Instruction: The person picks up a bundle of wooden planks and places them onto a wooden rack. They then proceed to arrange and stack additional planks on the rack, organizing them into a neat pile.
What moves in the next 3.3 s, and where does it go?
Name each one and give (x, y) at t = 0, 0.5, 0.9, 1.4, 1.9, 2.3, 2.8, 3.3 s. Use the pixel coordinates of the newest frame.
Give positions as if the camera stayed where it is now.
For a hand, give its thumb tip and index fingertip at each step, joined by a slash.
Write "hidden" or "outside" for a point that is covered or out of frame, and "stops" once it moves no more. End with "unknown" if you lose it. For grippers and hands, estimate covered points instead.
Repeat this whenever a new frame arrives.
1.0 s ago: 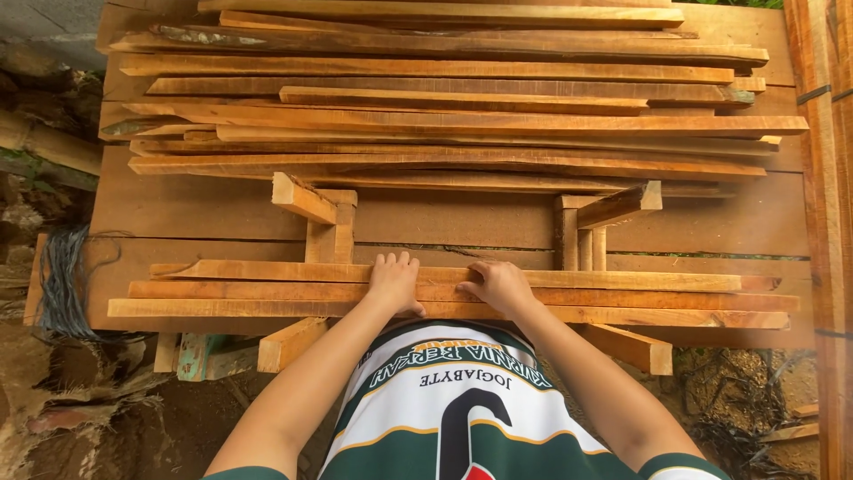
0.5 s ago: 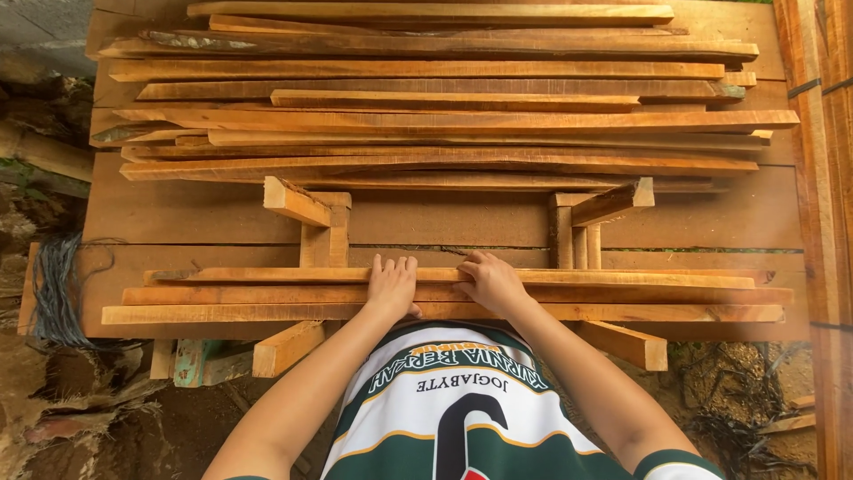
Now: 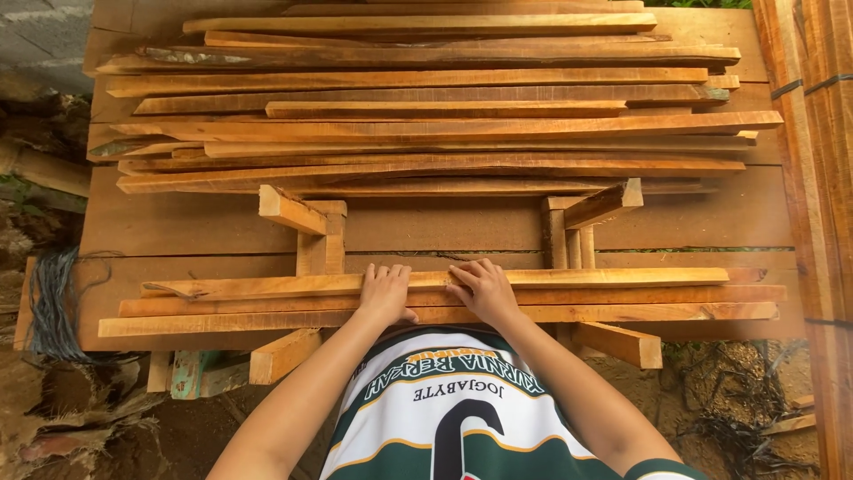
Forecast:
left hand: (410, 320)/(406, 271) (415, 323)/(408, 267) (413, 339)/(403, 269) (408, 335)/(405, 274) (410, 332)/(407, 270) (414, 326)/(408, 265) stops
right hand: (449, 288)/(449, 268) (449, 285)/(449, 266) (444, 269)/(461, 283) (433, 265)/(470, 284) (432, 264)/(467, 282) (475, 314)/(490, 261) (489, 323)/(489, 263) (488, 322)/(489, 263)

